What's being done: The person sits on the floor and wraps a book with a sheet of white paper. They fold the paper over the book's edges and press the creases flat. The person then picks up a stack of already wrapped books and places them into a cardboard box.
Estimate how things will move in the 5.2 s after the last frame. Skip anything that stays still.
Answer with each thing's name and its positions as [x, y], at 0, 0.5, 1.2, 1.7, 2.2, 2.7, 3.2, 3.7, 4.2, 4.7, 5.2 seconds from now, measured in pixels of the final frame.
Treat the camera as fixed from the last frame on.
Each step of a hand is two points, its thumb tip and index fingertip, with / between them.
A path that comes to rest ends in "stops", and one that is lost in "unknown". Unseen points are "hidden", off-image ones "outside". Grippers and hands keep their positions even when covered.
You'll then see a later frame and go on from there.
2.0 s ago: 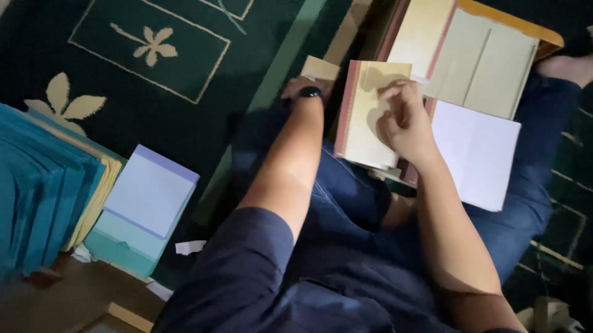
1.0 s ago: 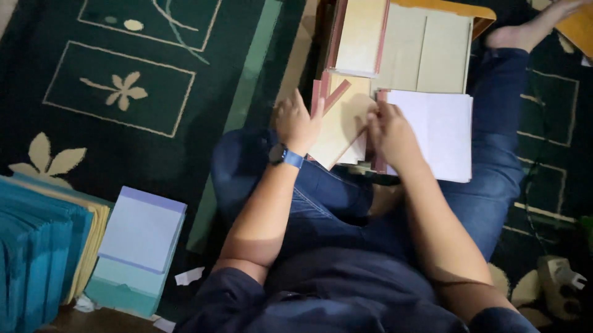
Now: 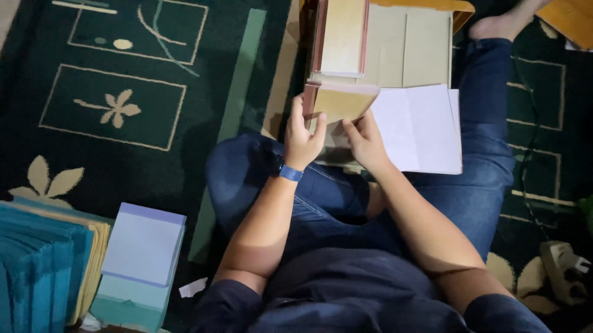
stack of folded cream cards with pink edges: [339, 109] [335, 31] [385, 42] [431, 116] [440, 97] [436, 116] [430, 107] [429, 109] [431, 113] [430, 101] [445, 109]
left hand: [325, 113]/[308, 93] [320, 33]/[308, 12] [363, 53]/[339, 18] [416, 127]/[413, 107] [411, 100]/[382, 76] [404, 121]/[399, 94] [411, 118]/[405, 89] [417, 106]/[408, 93] [416, 108]/[410, 97] [425, 122]/[410, 93] [425, 124]/[408, 101]
right hand: [347, 119]/[349, 116] [344, 45]/[356, 26] [386, 49]/[397, 23] [425, 126]/[445, 89] [455, 117]/[471, 106] [452, 141]/[493, 84] [434, 116]/[444, 87] [433, 112]/[437, 100] [416, 114]/[420, 99] [462, 101]/[462, 88] [451, 116]/[475, 88]

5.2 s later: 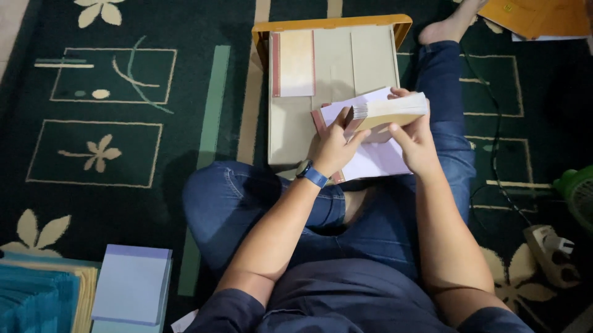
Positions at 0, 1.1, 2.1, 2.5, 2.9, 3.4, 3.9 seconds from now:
stack of folded cream cards with pink edges: [385, 117] [317, 53] [376, 95] [382, 116] [375, 122] [382, 119] [317, 55]
left hand: [369, 133]/[353, 114] [308, 74]/[280, 64] [352, 110]/[335, 88] [379, 134]/[346, 90] [365, 131]/[350, 108] [367, 134]/[343, 109] [290, 69]/[284, 64]
right hand: [391, 122]/[407, 94] [315, 64]/[327, 54] [376, 109]/[395, 84] [381, 132]/[403, 99] [380, 134]/[399, 104] [383, 141]/[380, 132] [312, 63]/[313, 59]

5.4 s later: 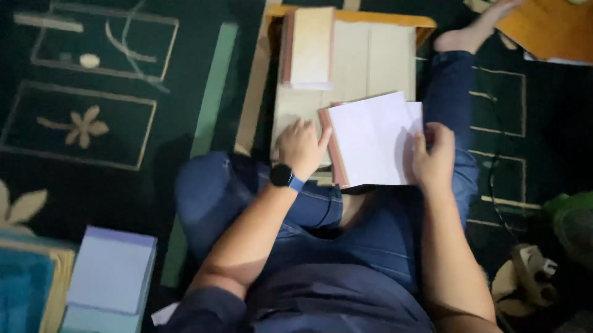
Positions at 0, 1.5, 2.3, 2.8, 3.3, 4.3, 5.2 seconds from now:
stack of white unfolded sheets: [372, 141] [414, 148] [409, 138] [412, 141] stops
cream and white sheet with pink edges: hidden hidden [397, 137] [398, 133] [386, 132] [370, 135] [367, 137]
left hand: [332, 130]/[314, 135] [364, 148]/[345, 119] [390, 147]/[396, 120] [398, 157]/[399, 131] [384, 145]/[390, 124] [380, 145]/[371, 117] [380, 150]/[371, 121]
right hand: [421, 135]/[428, 125] [429, 160]/[439, 137] [420, 143]/[426, 132] [428, 150]/[439, 135] [393, 160]/[391, 152] [392, 154]/[386, 130] [387, 146]/[383, 121]

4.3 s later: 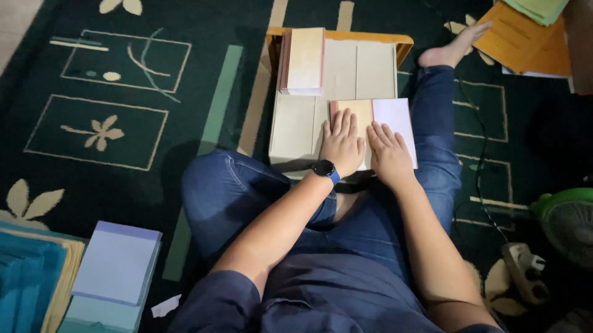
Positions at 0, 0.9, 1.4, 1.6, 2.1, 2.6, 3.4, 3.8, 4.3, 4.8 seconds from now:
cream and white sheet with pink edges: [354, 131] [352, 133] [352, 134] [353, 134] [352, 132] [352, 132] [350, 132] [355, 133] [338, 142] [295, 132]
left hand: [362, 139]/[354, 116] [362, 143]/[355, 119] [360, 142]/[356, 118] [360, 141]/[356, 118] [350, 136]/[351, 115] [351, 136]/[350, 115] [352, 136]/[350, 114] [361, 147]/[365, 128] [349, 172]/[365, 151] [296, 156]/[307, 138]
right hand: [374, 149]/[369, 128] [370, 143]/[367, 120] [367, 142]/[364, 118] [369, 144]/[365, 121] [363, 144]/[368, 124] [355, 132]/[364, 112] [359, 136]/[366, 115] [384, 133]/[397, 114] [396, 132]/[402, 115] [395, 133]/[401, 116]

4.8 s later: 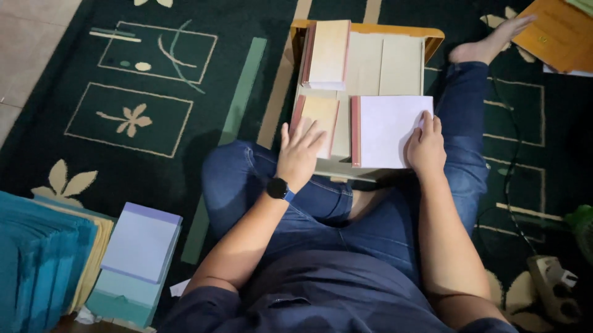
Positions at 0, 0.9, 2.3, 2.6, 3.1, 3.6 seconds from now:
left hand: [314, 149]/[326, 132] [339, 173]/[331, 135] [397, 144]/[401, 119] stops
right hand: [418, 131]/[426, 113] [418, 129]/[428, 112] [403, 131]/[427, 112] [404, 130]/[436, 114] [412, 136]/[439, 127] [417, 142]/[429, 131]

